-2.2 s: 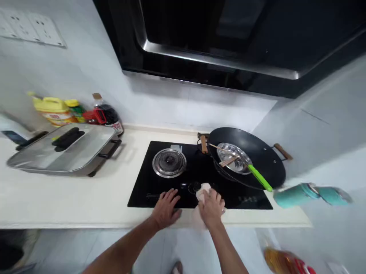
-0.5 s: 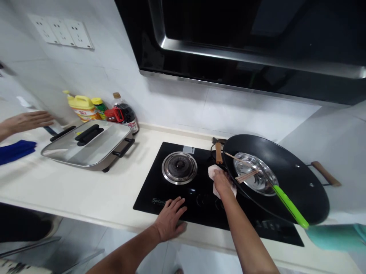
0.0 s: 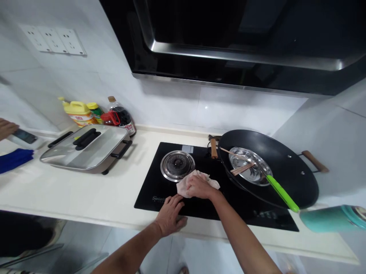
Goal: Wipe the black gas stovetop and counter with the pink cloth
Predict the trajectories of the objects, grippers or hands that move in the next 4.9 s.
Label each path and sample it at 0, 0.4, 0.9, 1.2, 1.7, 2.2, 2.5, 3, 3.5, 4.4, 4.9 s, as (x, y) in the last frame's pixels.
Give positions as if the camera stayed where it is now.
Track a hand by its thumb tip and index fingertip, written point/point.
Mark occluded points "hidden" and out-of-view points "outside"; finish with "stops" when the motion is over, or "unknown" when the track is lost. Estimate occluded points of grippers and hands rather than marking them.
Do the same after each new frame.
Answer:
pink cloth: (194, 183) (214, 180) (211, 178) (220, 186) (216, 178) (234, 198) (265, 208) (198, 216) (282, 237) (156, 215) (146, 213)
left hand: (184, 218)/(185, 205) (184, 218)/(186, 204) (184, 217)/(186, 204) (184, 217)/(186, 204) (183, 216)/(185, 204) (184, 216)/(185, 204) (184, 215)/(186, 203) (183, 212)/(185, 202) (184, 213)/(186, 203) (144, 221)/(149, 209) (145, 240)/(154, 216)
right hand: (187, 192)/(188, 191) (203, 181)/(209, 172) (208, 180)/(205, 175) (218, 199)/(212, 191) (207, 180)/(209, 175) (233, 186)/(235, 188) (260, 205)/(268, 208) (194, 225)/(199, 209) (281, 228)/(294, 234) (150, 219)/(162, 209) (198, 218)/(209, 214)

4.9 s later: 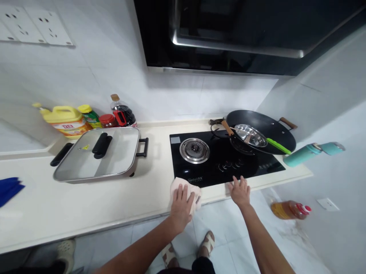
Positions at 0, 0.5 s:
pink cloth: (185, 195) (211, 191)
left hand: (193, 214)/(194, 194) (216, 206)/(223, 197)

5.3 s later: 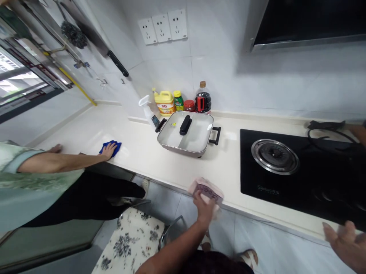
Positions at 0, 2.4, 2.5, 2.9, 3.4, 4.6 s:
pink cloth: (206, 194) hidden (224, 136) (232, 126) (235, 165) (243, 135)

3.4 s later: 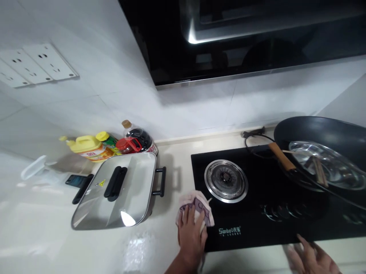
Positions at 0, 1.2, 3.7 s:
pink cloth: (196, 209) (197, 165) (230, 147)
left hand: (201, 227)/(204, 212) (203, 172)/(204, 165) (239, 146)/(236, 140)
right hand: (289, 248)/(293, 228) (257, 226)/(260, 216) unknown

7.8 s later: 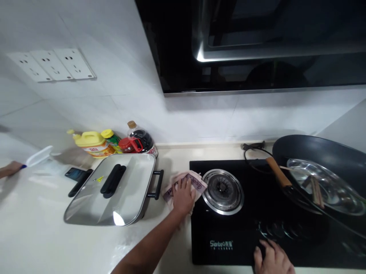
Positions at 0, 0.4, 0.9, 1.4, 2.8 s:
pink cloth: (185, 188) (192, 229) (191, 236) (243, 248) (244, 255)
left hand: (193, 190)/(191, 179) (203, 242)/(204, 221) (162, 230)/(165, 220) (159, 236)/(163, 229) (161, 236)/(164, 227)
right hand: (258, 247)/(260, 241) (259, 248)/(261, 241) (169, 257)/(174, 232) (233, 256)/(233, 245) (235, 260)/(232, 244)

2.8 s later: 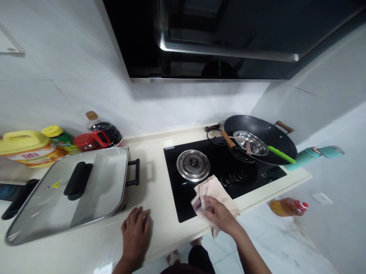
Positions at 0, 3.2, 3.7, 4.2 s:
pink cloth: (213, 201) (216, 164) stops
right hand: (208, 206)/(205, 199) (208, 153)/(207, 149) unknown

